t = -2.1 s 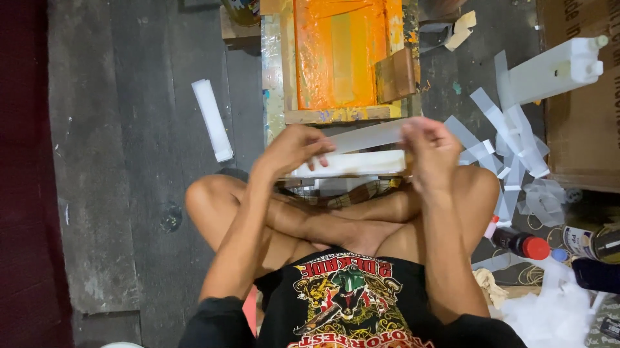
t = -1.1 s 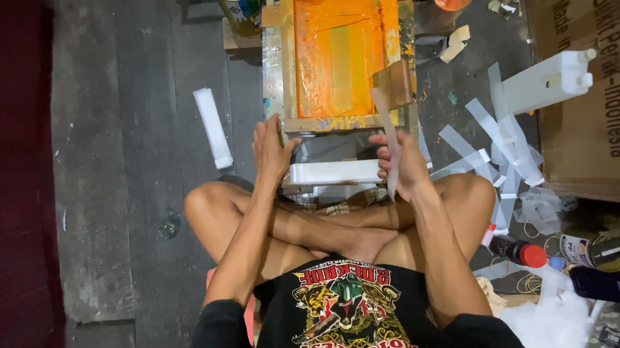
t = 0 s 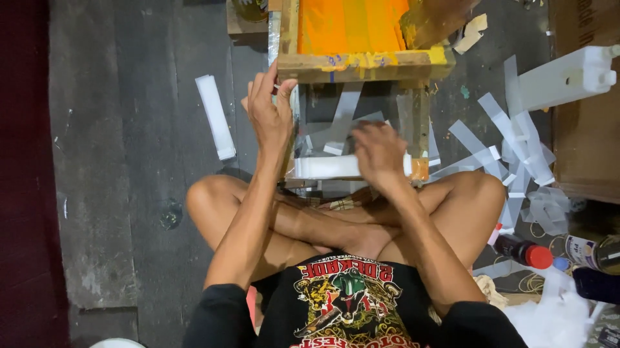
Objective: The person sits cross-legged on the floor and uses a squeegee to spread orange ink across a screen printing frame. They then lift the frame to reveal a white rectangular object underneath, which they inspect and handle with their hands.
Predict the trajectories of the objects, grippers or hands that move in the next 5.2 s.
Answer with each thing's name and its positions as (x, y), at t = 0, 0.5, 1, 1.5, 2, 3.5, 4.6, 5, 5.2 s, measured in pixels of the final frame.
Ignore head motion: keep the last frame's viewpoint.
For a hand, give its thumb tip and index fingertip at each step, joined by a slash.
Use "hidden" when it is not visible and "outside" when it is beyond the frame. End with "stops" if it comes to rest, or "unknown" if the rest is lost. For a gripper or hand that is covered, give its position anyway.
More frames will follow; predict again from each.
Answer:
translucent white plastic strip: (345, 113) (346, 95) (360, 85) (354, 82) (355, 81) (352, 100) hidden hidden hidden
wooden screen printing frame with orange ink: (355, 27) (357, 21) (359, 11) (360, 1) outside (356, 20) (355, 41) stops
wooden squeegee: (434, 19) (434, 19) (434, 19) (434, 19) (434, 19) (434, 19) (412, 61) outside outside
left hand: (292, 83)/(280, 61) (289, 61)/(280, 41) (289, 44)/(274, 25) (289, 41)/(275, 23) (290, 41)/(274, 24) (293, 77)/(280, 60) (324, 84)/(290, 74) (335, 46)/(326, 26) (342, 25)/(332, 4)
right hand: (361, 146)/(352, 131) (348, 146)/(344, 148) (367, 138)/(362, 139) (362, 128)/(368, 140) (364, 130)/(370, 143) (367, 146)/(362, 144) (402, 87)/(417, 84) (365, 59)/(369, 38) (358, 25)/(359, 10)

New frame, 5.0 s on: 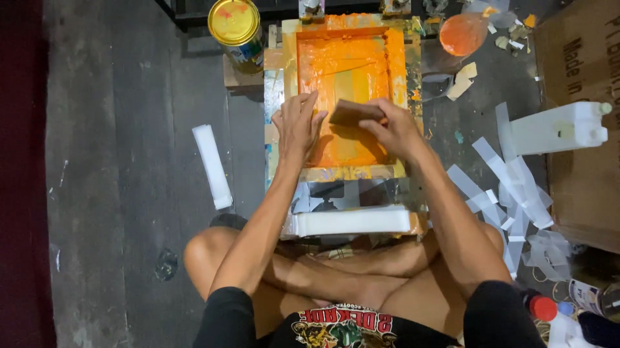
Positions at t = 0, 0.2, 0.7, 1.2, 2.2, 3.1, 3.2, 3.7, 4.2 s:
wooden squeegee: (356, 114) (344, 73) (342, 100) (357, 216) (347, 61) (360, 219) (361, 224) (357, 220) (347, 92)
left hand: (327, 113)/(317, 93) (333, 91)/(323, 71) (321, 114)/(327, 105) (326, 174)/(331, 166) (319, 86)/(323, 74) (326, 174)/(329, 169) (327, 176)/(329, 171) (326, 176)/(328, 169) (325, 112)/(321, 104)
right hand: (357, 126)/(360, 107) (349, 93)/(350, 79) (361, 117)/(347, 104) (365, 175)/(356, 163) (362, 81)/(362, 72) (365, 173)/(364, 162) (361, 174)/(363, 164) (358, 174)/(363, 164) (357, 112)/(363, 89)

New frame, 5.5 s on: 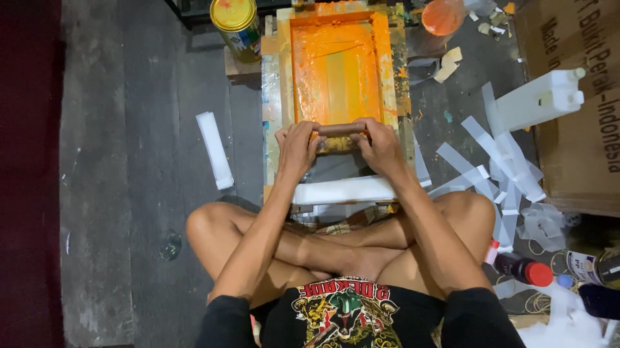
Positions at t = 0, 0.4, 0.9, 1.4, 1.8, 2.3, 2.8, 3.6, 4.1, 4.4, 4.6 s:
wooden squeegee: (340, 130) (338, 108) (335, 48) (336, 104) (338, 128) (337, 119) (332, 54) (337, 128) (337, 126) (336, 113) (333, 86)
left hand: (319, 139)/(321, 131) (317, 121)/(317, 112) (311, 56)/(316, 51) (313, 109)/(317, 101) (316, 137)/(317, 130) (318, 131)/(316, 119) (308, 66)/(311, 57) (313, 128)/(313, 124) (320, 136)/(315, 129) (321, 126)/(315, 108) (318, 101)/(314, 85)
right hand: (352, 134)/(353, 128) (349, 118)/(353, 101) (346, 48)/(351, 40) (354, 104)/(351, 99) (357, 134)/(351, 120) (348, 131)/(352, 101) (345, 60)/(348, 45) (356, 126)/(352, 119) (351, 132)/(352, 120) (344, 121)/(348, 97) (346, 91)/(349, 73)

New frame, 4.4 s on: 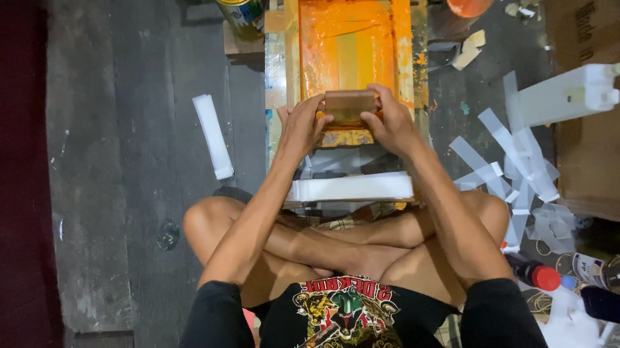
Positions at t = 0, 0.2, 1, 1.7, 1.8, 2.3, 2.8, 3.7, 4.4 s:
wooden squeegee: (349, 104) (347, 73) (348, 102) (352, 130) (352, 130) (346, 66) (346, 48) (350, 135) (349, 132)
left hand: (332, 118)/(325, 98) (328, 89)/(325, 71) (321, 106)/(326, 95) (329, 138)/(331, 128) (329, 137)/(331, 127) (325, 80)/(324, 53) (311, 62)/(325, 46) (330, 143)/(330, 131) (330, 138)/(325, 131)
right hand: (358, 115)/(364, 88) (361, 80)/(366, 59) (370, 107)/(365, 97) (363, 134)/(366, 126) (362, 135)/(365, 125) (360, 71)/(365, 56) (370, 60)/(369, 43) (370, 144)/(366, 131) (365, 140)/(366, 129)

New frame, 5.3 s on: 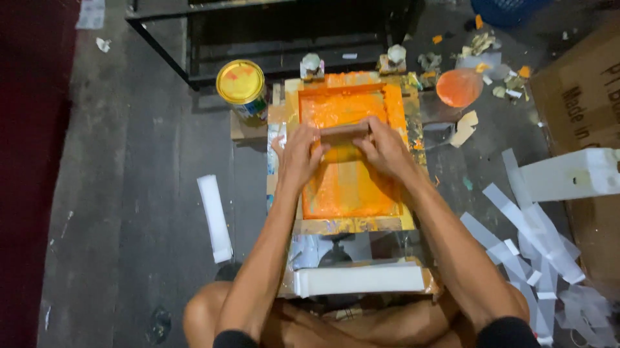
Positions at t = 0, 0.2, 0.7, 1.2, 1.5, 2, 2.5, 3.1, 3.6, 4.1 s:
wooden squeegee: (344, 132) (344, 142) (352, 215) (352, 217) (353, 210) (350, 132) (348, 179) (352, 212) (351, 198) (346, 131)
left hand: (322, 148)/(320, 139) (321, 148)/(324, 138) (327, 216)/(331, 209) (333, 225)/(329, 218) (330, 218)/(330, 204) (332, 144)/(327, 127) (326, 186)/(327, 173) (332, 222)/(329, 210) (330, 211)/(326, 190) (325, 140)/(323, 129)
right hand: (357, 141)/(359, 132) (356, 142)/(355, 134) (369, 219)/(370, 213) (368, 222)/(370, 211) (364, 220)/(368, 199) (355, 145)/(364, 123) (367, 180)/(364, 175) (369, 220)/(370, 211) (363, 208)/(368, 188) (358, 136)/(364, 125)

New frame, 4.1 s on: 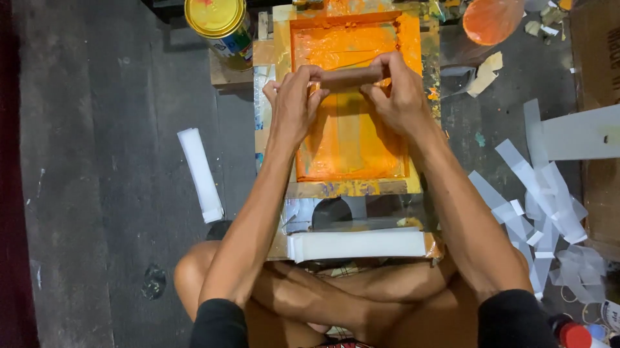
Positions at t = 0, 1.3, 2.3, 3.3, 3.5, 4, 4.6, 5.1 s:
wooden squeegee: (350, 78) (352, 172) (349, 128) (354, 178) (349, 144) (349, 88) (352, 186) (351, 185)
left hand: (323, 90)/(321, 76) (330, 184)/(328, 174) (320, 132)/(326, 125) (328, 186)/(325, 164) (327, 156)/(320, 135) (307, 100)/(323, 87) (320, 190)/(324, 179) (325, 194)/(323, 185)
right hand: (364, 86)/(373, 72) (368, 181)/(371, 163) (374, 133)/(369, 124) (365, 190)/(372, 172) (360, 161)/(371, 135) (376, 87)/(375, 80) (376, 193)/(372, 178) (420, 194)/(396, 193)

